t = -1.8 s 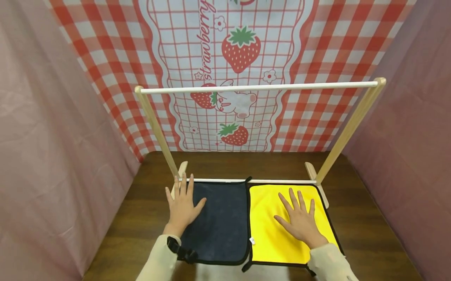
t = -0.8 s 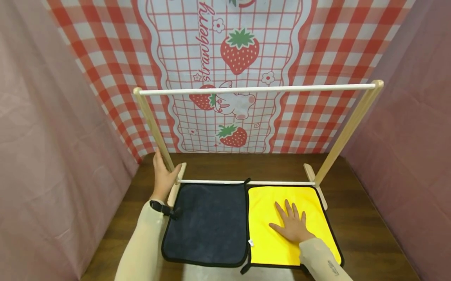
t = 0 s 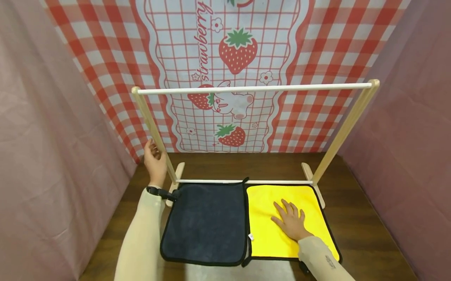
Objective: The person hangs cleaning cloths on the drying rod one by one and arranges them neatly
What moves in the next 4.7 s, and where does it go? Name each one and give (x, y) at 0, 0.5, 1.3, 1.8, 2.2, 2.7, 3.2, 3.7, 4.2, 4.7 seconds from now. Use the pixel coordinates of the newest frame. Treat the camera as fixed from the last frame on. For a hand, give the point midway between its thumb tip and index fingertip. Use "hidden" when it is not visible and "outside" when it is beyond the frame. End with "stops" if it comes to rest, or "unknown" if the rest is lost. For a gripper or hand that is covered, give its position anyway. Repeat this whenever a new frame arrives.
yellow cleaning cloth: (288, 220) (289, 217) (288, 218) (289, 218) (289, 219) (289, 213) (287, 200) (286, 186) (288, 170) (293, 157)
right hand: (277, 209) (278, 207) (281, 208) (282, 208) (283, 209) (289, 201) (289, 190) (290, 176) (294, 158) (298, 144)

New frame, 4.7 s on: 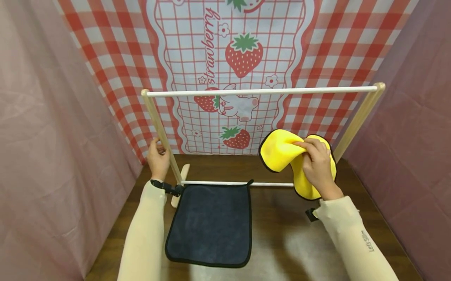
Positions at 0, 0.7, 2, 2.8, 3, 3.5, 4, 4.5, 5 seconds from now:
yellow cleaning cloth: (298, 158) (308, 133) (329, 83) (329, 84) (327, 87) (326, 97) stops
left hand: (169, 143) (169, 143) (169, 143) (169, 144) (169, 144) (169, 144) (173, 148) (230, 138) (279, 118)
right hand: (304, 146) (315, 120) (330, 58) (317, 59) (314, 64) (314, 76) stops

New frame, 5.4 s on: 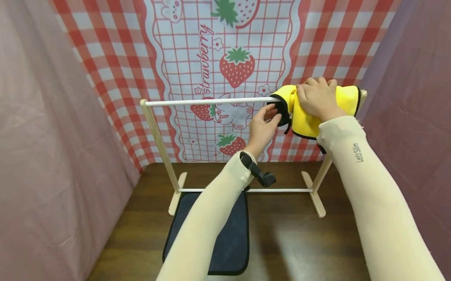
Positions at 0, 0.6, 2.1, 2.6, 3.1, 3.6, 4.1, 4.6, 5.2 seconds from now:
yellow cleaning cloth: (314, 107) (315, 107) (317, 106) (317, 106) (316, 107) (312, 106) (306, 107) (303, 112) (305, 114)
left hand: (282, 110) (289, 104) (287, 104) (286, 104) (277, 95) (261, 89) (248, 91) (248, 103) (251, 104)
right hand: (303, 86) (302, 86) (368, 79) (355, 109) (361, 101) (365, 94) (363, 97) (357, 108) (359, 113)

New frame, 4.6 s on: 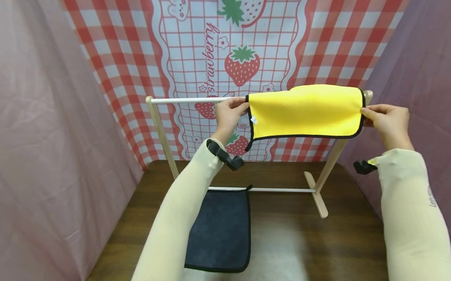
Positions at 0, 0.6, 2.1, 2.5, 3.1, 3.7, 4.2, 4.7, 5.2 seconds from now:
yellow cleaning cloth: (307, 112) (310, 114) (310, 90) (307, 111) (309, 117) (310, 118) (308, 116) stops
left hand: (252, 102) (256, 103) (257, 78) (258, 89) (259, 99) (259, 106) (258, 107) (254, 111) (238, 121)
right hand: (362, 109) (364, 114) (371, 64) (362, 84) (369, 93) (369, 98) (365, 99) (365, 100) (350, 111)

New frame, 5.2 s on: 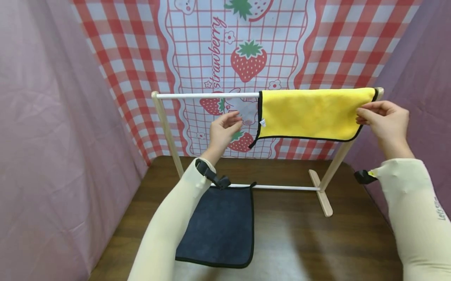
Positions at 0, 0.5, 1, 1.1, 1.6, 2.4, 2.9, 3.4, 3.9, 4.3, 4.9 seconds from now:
dark gray cleaning cloth: (214, 226) (214, 226) (214, 226) (214, 226) (214, 226) (214, 226) (214, 226) (214, 226) (215, 223) (218, 218) (222, 212)
left hand: (245, 118) (229, 135) (216, 148) (213, 150) (197, 157) (173, 147) (173, 138) stops
right hand: (360, 109) (329, 128) (305, 152) (301, 157) (280, 182) (250, 219) (234, 225) (223, 228) (223, 226) (226, 220) (236, 210)

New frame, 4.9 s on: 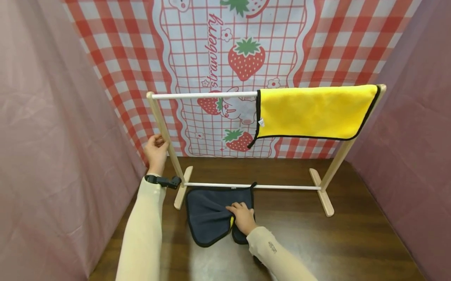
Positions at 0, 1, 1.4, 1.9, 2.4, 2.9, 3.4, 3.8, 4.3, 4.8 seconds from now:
dark gray cleaning cloth: (221, 215) (224, 222) (226, 225) (227, 225) (225, 222) (224, 207) (222, 192) (220, 180) (216, 162) (210, 137)
right hand: (236, 211) (231, 219) (231, 223) (234, 228) (234, 223) (232, 210) (234, 196) (234, 185) (232, 170) (230, 149)

